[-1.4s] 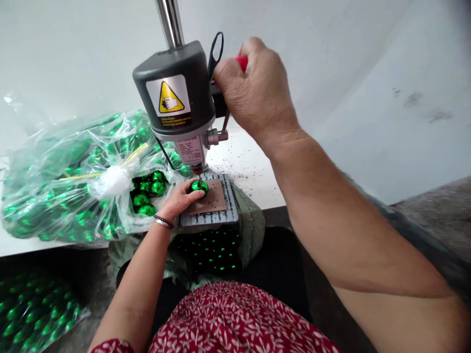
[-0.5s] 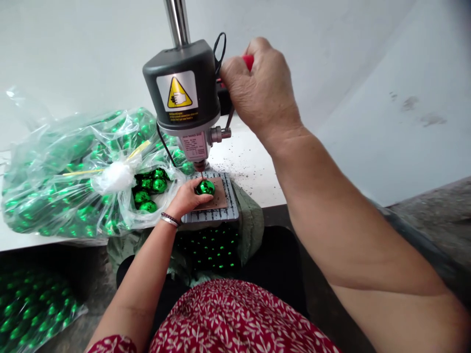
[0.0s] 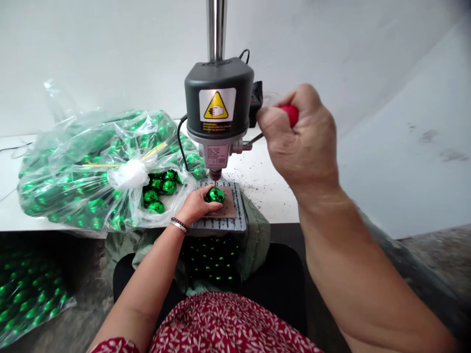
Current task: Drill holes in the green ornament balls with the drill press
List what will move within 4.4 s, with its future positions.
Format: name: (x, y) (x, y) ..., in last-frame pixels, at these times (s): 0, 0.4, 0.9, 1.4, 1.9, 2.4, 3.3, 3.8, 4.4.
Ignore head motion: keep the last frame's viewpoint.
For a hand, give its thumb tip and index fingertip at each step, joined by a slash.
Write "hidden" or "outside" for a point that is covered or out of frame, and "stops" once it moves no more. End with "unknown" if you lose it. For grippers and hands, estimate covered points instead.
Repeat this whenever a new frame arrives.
drill press lever with red knob: (288, 116) (282, 154) (274, 180) (277, 175) (292, 108) (290, 108) (284, 107) (283, 108) (285, 143)
green ornament ball: (216, 196) (217, 197) (216, 197) (217, 197) (221, 228) hidden hidden hidden hidden
green ornament ball: (156, 208) (156, 208) (156, 208) (156, 208) (156, 208) (163, 206) (209, 192) (217, 195) (215, 196)
left hand: (221, 205)/(217, 187) (221, 206)/(219, 191) (221, 206)/(220, 192) (222, 206)/(219, 190) (209, 224)/(211, 203) (163, 213)/(166, 198) (216, 194)/(210, 186) (221, 203)/(215, 188) (223, 204)/(218, 191)
right hand: (262, 108)/(276, 118) (266, 148)/(272, 155) (259, 167)/(264, 172) (261, 161)/(269, 166) (268, 107)/(275, 114) (267, 109)/(277, 113) (259, 104)/(277, 110) (262, 105)/(276, 110) (263, 133)/(273, 144)

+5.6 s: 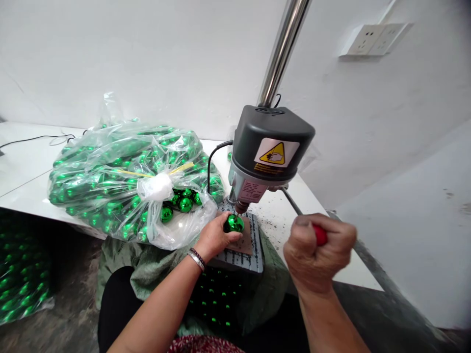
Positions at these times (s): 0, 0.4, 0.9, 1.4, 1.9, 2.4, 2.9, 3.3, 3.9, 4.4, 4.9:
drill press lever with red knob: (318, 234) (338, 140) (340, 140) (340, 140) (339, 139) (339, 139) (340, 140) (347, 177) (321, 229) (308, 240) (343, 155)
green ornament ball: (234, 226) (234, 229) (253, 305) hidden hidden hidden hidden hidden hidden hidden hidden
green ornament ball: (185, 205) (185, 205) (186, 202) (191, 204) (213, 221) (225, 221) (232, 225) (232, 225) (232, 225) (232, 227) (232, 242)
left hand: (240, 236)/(235, 219) (237, 240)/(235, 221) (187, 208)/(189, 198) (193, 212)/(188, 197) (216, 223)/(214, 211) (232, 226)/(228, 217) (239, 235)/(236, 217) (238, 235)/(234, 217) (238, 236)/(234, 217) (238, 236)/(235, 218) (232, 258)/(238, 232)
right hand: (303, 211)/(310, 218) (310, 135)/(317, 148) (309, 139)/(320, 150) (311, 138)/(323, 150) (312, 134)/(324, 148) (312, 132)/(329, 148) (312, 134)/(332, 148) (316, 165)/(329, 178) (303, 212)/(306, 220) (294, 224)/(296, 230) (314, 148)/(323, 157)

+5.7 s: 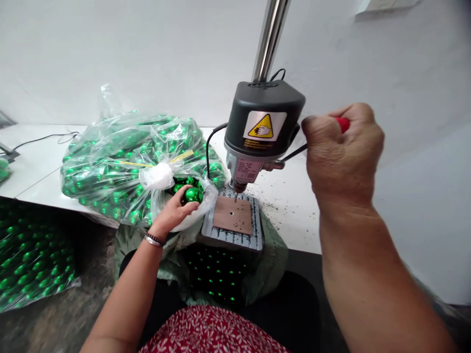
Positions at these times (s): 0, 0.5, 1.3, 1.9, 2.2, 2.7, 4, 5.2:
drill press lever with red knob: (341, 125) (338, 125) (340, 124) (338, 124) (338, 124) (340, 140) (323, 194) (343, 131)
green ornament ball: (192, 195) (220, 208) (231, 207) (225, 203) (229, 206) (233, 209) (234, 209) hidden
left hand: (197, 204)/(193, 189) (226, 213)/(224, 199) (236, 213)/(236, 198) (229, 207)/(227, 196) (232, 215)/(232, 197) (238, 221)/(235, 198) (237, 221)/(236, 200) (200, 198)/(196, 183)
right hand: (310, 116)/(321, 130) (310, 114)/(319, 131) (307, 118)/(327, 128) (306, 117)/(329, 129) (308, 119)/(329, 129) (312, 129)/(325, 141) (302, 173)/(305, 181) (308, 123)/(319, 134)

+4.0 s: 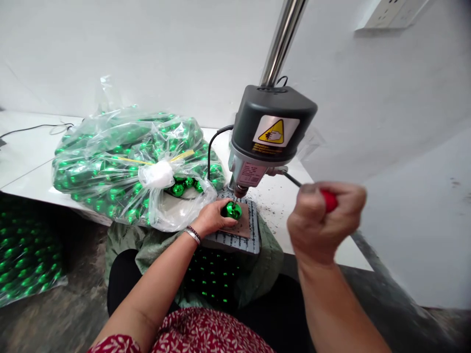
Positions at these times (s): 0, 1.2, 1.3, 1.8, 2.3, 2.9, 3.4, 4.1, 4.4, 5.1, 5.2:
drill press lever with red knob: (327, 200) (349, 139) (348, 139) (348, 138) (347, 139) (348, 143) (343, 166) (339, 182) (336, 189) (320, 208) (320, 208)
green ornament ball: hidden (193, 191) (202, 198) (222, 209) (230, 210) stops
left hand: (235, 223)/(234, 202) (199, 198)/(196, 183) (207, 205)/(202, 187) (228, 219)/(226, 204) (233, 221)/(234, 202) (234, 220)/(235, 202) (235, 219)/(235, 206) stops
right hand: (307, 179)/(309, 187) (315, 129)/(326, 141) (316, 129)/(328, 141) (315, 127)/(331, 143) (314, 127)/(331, 143) (316, 131)/(330, 146) (314, 152)/(323, 163) (315, 168)/(319, 175) (312, 175)/(318, 182) (299, 191)/(304, 197) (297, 194)/(302, 200)

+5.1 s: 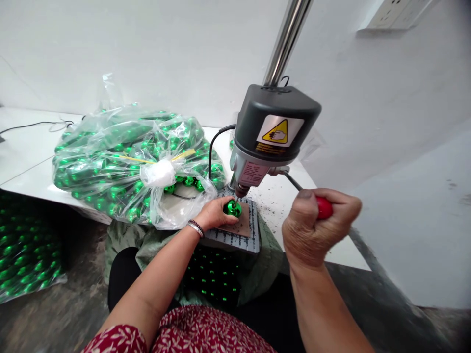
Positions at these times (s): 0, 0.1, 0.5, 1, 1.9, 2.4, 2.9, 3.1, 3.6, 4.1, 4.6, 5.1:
drill press lever with red knob: (322, 208) (322, 208) (344, 175) (351, 136) (352, 136) (353, 135) (355, 137) (354, 138) (353, 135) (351, 135) (350, 134) (351, 150)
green ornament ball: (233, 209) (233, 208) (233, 208) (225, 225) (224, 240) (224, 266) hidden hidden hidden hidden hidden hidden
green ornament ball: hidden hidden hidden hidden hidden hidden hidden (178, 198) (217, 207) (224, 204) (231, 208) (232, 209)
left hand: (236, 221)/(236, 206) (236, 221)/(236, 207) (236, 221)/(236, 203) (233, 240)/(229, 212) (228, 256)/(228, 226) (211, 235)/(214, 218) (168, 197)/(168, 184) (178, 205)/(176, 193) (224, 216)/(220, 199) (231, 211)/(229, 203) (232, 218)/(232, 199) (236, 221)/(234, 202)
right hand: (301, 191)/(306, 197) (299, 194)/(304, 200) (315, 160)/(318, 170) (318, 128)/(327, 140) (321, 122)/(334, 140) (323, 126)/(333, 141) (325, 126)/(329, 142) (328, 126)/(329, 142) (321, 123)/(331, 140) (315, 122)/(341, 138) (318, 121)/(343, 138) (320, 135)/(337, 151)

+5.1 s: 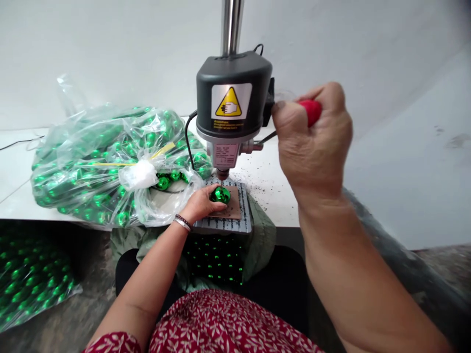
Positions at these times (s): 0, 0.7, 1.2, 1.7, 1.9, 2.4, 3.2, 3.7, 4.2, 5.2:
drill press lever with red knob: (310, 112) (297, 165) (290, 178) (307, 100) (309, 99) (308, 100) (309, 100) (307, 99) (307, 99) (302, 157)
green ornament ball: (221, 196) (221, 196) (220, 196) (218, 199) (218, 224) hidden hidden hidden hidden hidden
green ornament ball: hidden hidden hidden hidden hidden hidden (201, 195) (212, 194) (221, 197) (222, 196)
left hand: (225, 207)/(223, 188) (225, 206)/(224, 190) (226, 207)/(224, 190) (223, 213)/(223, 191) (209, 222)/(212, 196) (168, 189)/(164, 176) (209, 200)/(203, 186) (219, 200)/(216, 188) (227, 206)/(225, 186) (228, 204)/(223, 187)
right hand: (278, 102)/(296, 116) (278, 152)/(282, 161) (271, 168)/(274, 171) (278, 93)/(290, 109) (278, 91)/(289, 106) (279, 83)/(290, 108) (276, 91)/(291, 106) (276, 89)/(295, 103) (275, 90)/(296, 105) (279, 146)/(286, 152)

